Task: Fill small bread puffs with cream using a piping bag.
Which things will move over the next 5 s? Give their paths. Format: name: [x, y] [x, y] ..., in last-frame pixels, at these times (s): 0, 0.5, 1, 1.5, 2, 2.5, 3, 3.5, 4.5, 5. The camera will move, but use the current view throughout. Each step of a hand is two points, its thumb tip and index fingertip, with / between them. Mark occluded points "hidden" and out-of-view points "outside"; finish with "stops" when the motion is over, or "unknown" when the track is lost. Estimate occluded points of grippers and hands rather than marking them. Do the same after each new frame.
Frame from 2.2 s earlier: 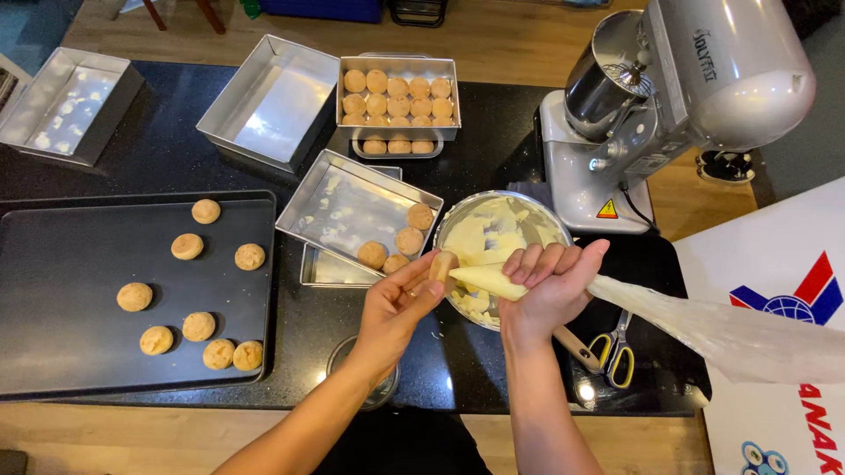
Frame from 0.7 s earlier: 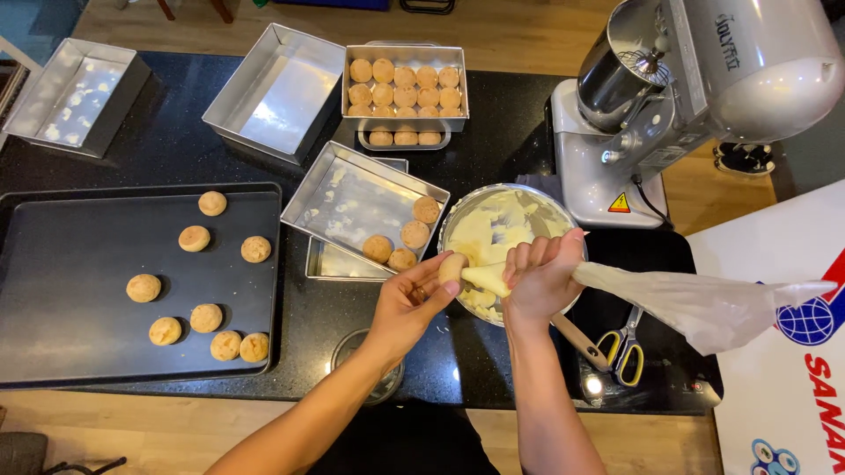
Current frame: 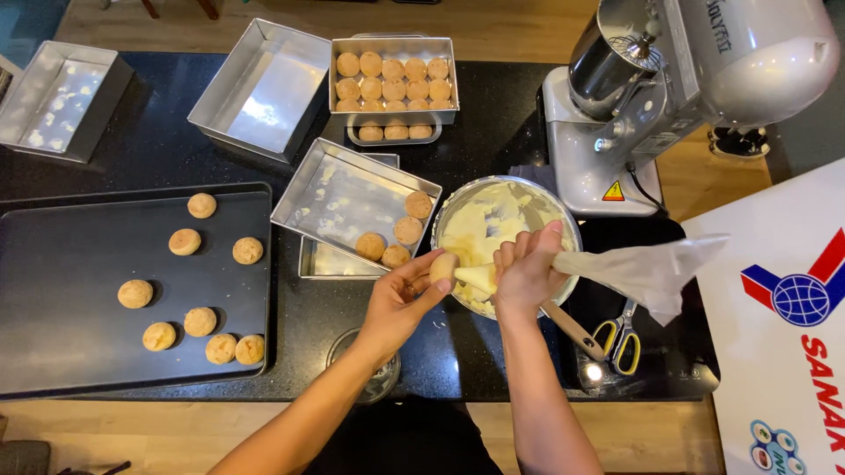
small round bread puff: [444, 269] [446, 271] [446, 273] [451, 276] [484, 318] [385, 220] [369, 224] stops
clear plastic piping bag: [588, 267] [596, 258] [594, 267] [666, 305] [690, 330] [669, 319] [309, 308] [320, 349] [317, 451] [344, 455]
left hand: [447, 285]/[446, 253] [450, 287]/[449, 258] [454, 297]/[448, 253] [458, 295]/[459, 262] [471, 330]/[491, 301] [389, 230]/[380, 210] [324, 336]/[335, 290] [344, 376]/[336, 348] [260, 423]/[259, 400] [286, 445]/[271, 421]
right hand: [557, 221]/[536, 263] [570, 221]/[533, 262] [563, 227]/[544, 255] [636, 261]/[591, 288] [669, 283]/[622, 310] [648, 273]/[607, 307] [363, 335]/[359, 328] [360, 391]/[364, 337] [407, 405]/[420, 413] [429, 388]/[430, 377]

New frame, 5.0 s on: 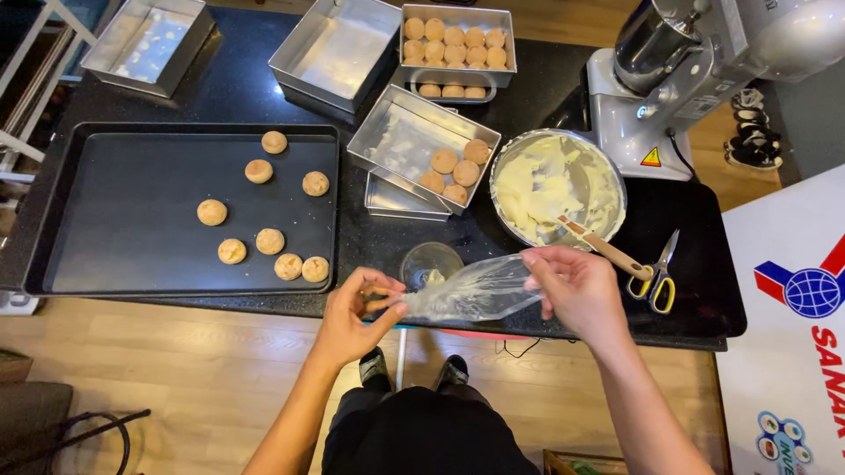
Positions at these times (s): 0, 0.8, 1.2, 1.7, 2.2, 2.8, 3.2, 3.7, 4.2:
clear plastic piping bag: [473, 292] [460, 282] [433, 296] [434, 289] [451, 299] stops
steel mixing bowl of cream: [557, 191] [557, 191] [557, 191] [557, 191] [557, 191] [546, 204] [563, 203] [568, 207] [563, 216]
wooden-handled spatula: [591, 240] [591, 240] [591, 240] [591, 240] [591, 240] [585, 233] [601, 221] [603, 217] [602, 235]
left hand: [403, 305]/[391, 285] [375, 287]/[386, 291] [371, 271]/[381, 272] [382, 276]/[399, 279] [459, 154]/[454, 152] [582, 145]/[573, 150] [617, 155]/[582, 152] [630, 196]/[618, 185] [611, 183]/[595, 177]
right hand: [529, 260]/[524, 258] [530, 259]/[517, 274] [492, 283]/[487, 282] [495, 287]/[485, 292] [666, 286]/[654, 285] [619, 240]/[638, 252] [635, 229]/[651, 234] [629, 229]/[650, 236] [640, 266]/[659, 273]

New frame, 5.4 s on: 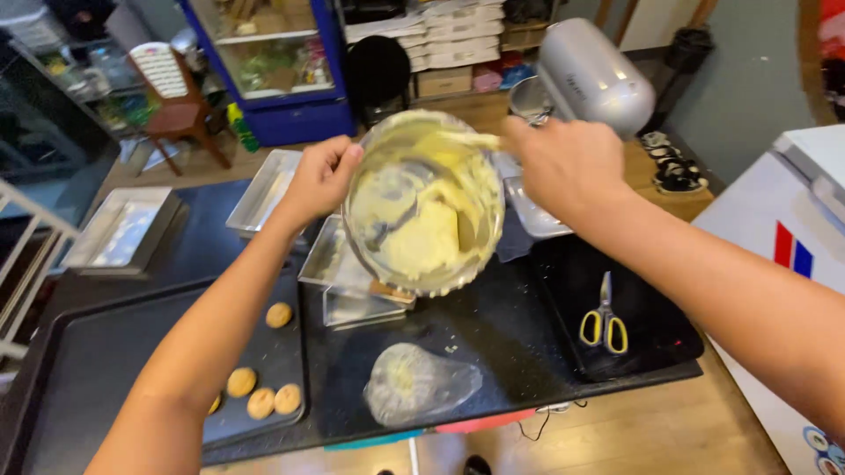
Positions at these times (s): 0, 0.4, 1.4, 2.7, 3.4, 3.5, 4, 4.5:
steel mixing bowl of cream: [422, 203] [359, 230] [295, 286] [254, 365] [274, 359] [277, 357] [271, 353] [263, 362]
wooden-handled spatula: [478, 140] [341, 141] [384, 239] [441, 315] [461, 367] [454, 370] [414, 344] [429, 362]
left hand: [361, 149]/[346, 171] [281, 178]/[276, 201] [265, 228]/[244, 234] [234, 326]/[206, 334] [256, 329]/[230, 341] [265, 326]/[240, 337] [262, 329]/[238, 340] [249, 333]/[226, 345]
right hand: [522, 157]/[515, 145] [363, 150]/[364, 138] [393, 274]/[367, 266] [456, 390]/[487, 410] [471, 437]/[500, 445] [468, 440]/[497, 446] [405, 372]/[405, 368] [409, 401]/[420, 380]

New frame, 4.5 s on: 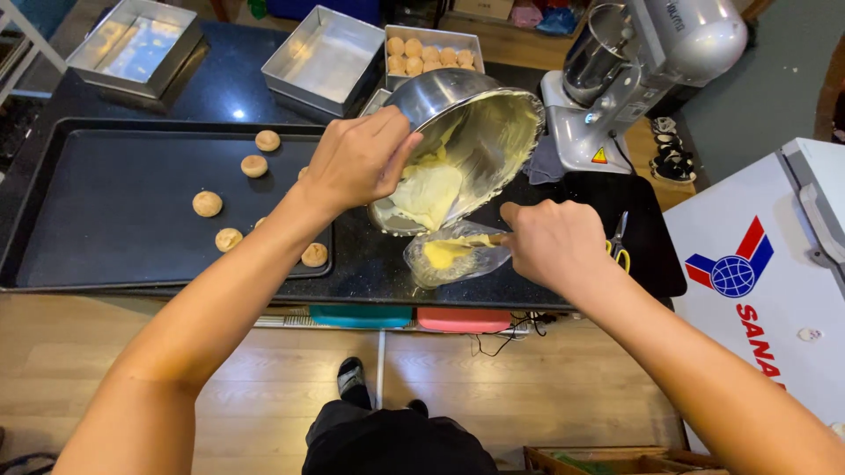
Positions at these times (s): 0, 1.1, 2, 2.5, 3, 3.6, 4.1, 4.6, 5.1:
steel mixing bowl of cream: [457, 152] [476, 158] [517, 157] [484, 143] [472, 147] [480, 157] [451, 136] [386, 120] [378, 128]
wooden-handled spatula: [486, 240] [508, 246] [516, 222] [515, 255] [583, 219] [470, 226] [481, 215] [497, 194] [488, 179]
left hand: [418, 137]/[397, 141] [414, 165]/[396, 169] [437, 169]/[418, 173] [410, 150]/[398, 152] [401, 141]/[386, 159] [414, 165]/[402, 180] [383, 132]/[370, 156] [308, 102]/[304, 138] [291, 111]/[289, 147]
right hand: [504, 244]/[518, 230] [560, 282]/[584, 291] [554, 243]/[574, 255] [562, 273]/[582, 276] [640, 254]/[666, 264] [514, 262]/[513, 279] [517, 261]/[528, 274] [538, 230]/[557, 236] [535, 213]/[550, 203]

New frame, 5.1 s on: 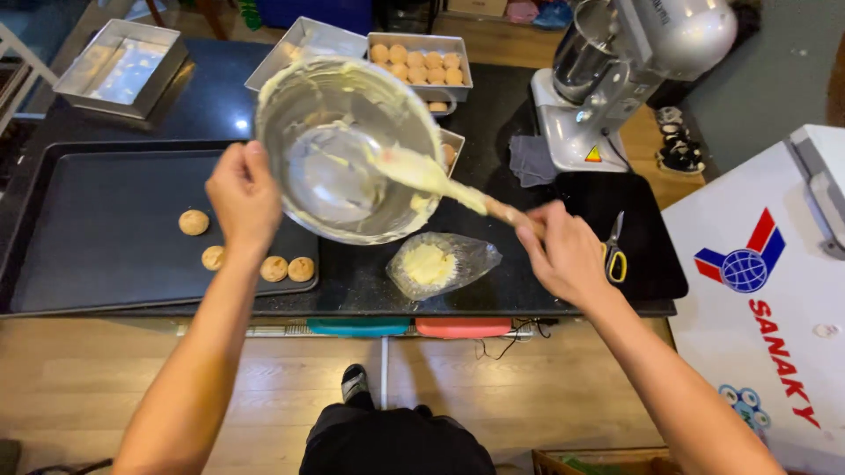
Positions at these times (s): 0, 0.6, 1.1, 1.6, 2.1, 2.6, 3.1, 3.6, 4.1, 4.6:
steel mixing bowl of cream: [349, 150] [372, 173] [351, 166] [334, 167] [315, 162] [380, 172] [395, 147] [396, 128] [345, 119] [380, 172]
wooden-handled spatula: [465, 195] [410, 183] [431, 200] [462, 220] [486, 216] [457, 153] [481, 238] [502, 237] [481, 277] [568, 188]
left hand: [256, 140]/[257, 175] [271, 149]/[274, 180] [256, 146]/[260, 179] [244, 146]/[247, 180] [217, 144]/[220, 180] [305, 109]/[287, 135] [337, 81]/[312, 106] [339, 88]/[327, 111] [266, 79]/[260, 105] [289, 115]/[280, 145]
right hand: [515, 229]/[530, 218] [475, 223]/[487, 208] [499, 235]/[508, 221] [528, 242]/[539, 232] [555, 248]/[562, 257] [562, 158]/[559, 145] [544, 260]/[559, 258] [564, 295]/[566, 307] [533, 306]/[546, 304] [648, 233]/[673, 236]

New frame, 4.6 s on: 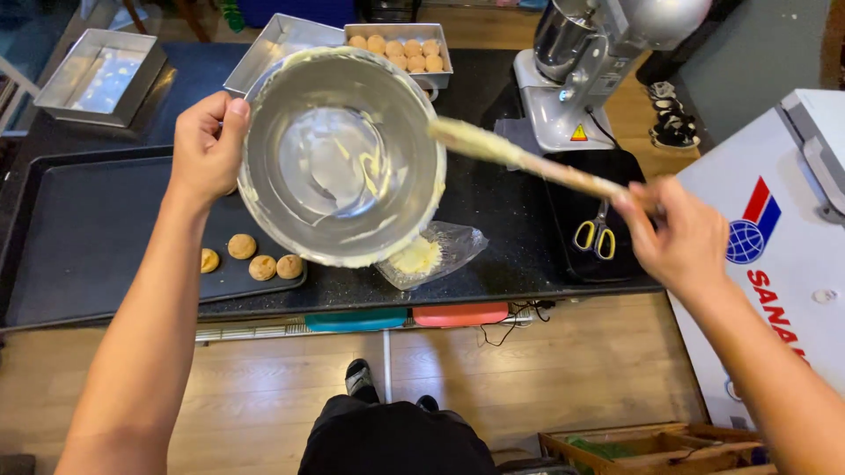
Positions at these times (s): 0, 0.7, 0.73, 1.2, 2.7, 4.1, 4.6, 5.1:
steel mixing bowl of cream: [342, 157] [338, 135] [337, 133] [339, 129] [393, 121] [260, 120] [366, 169] [345, 151]
wooden-handled spatula: [535, 164] [443, 248] [444, 248] [507, 282] [461, 171] [518, 254] [455, 175] [441, 192]
left hand: [241, 103]/[236, 135] [251, 124]/[254, 155] [250, 126]/[255, 155] [247, 129]/[256, 155] [304, 131]/[288, 157] [159, 144]/[174, 177] [245, 128]/[265, 143] [233, 124]/[233, 157]
right hand: [616, 205]/[641, 207] [497, 282]/[509, 288] [497, 282]/[509, 287] [577, 310]/[587, 307] [513, 187]/[534, 189] [576, 285]/[587, 283] [562, 209]/[582, 199] [483, 184]/[498, 185]

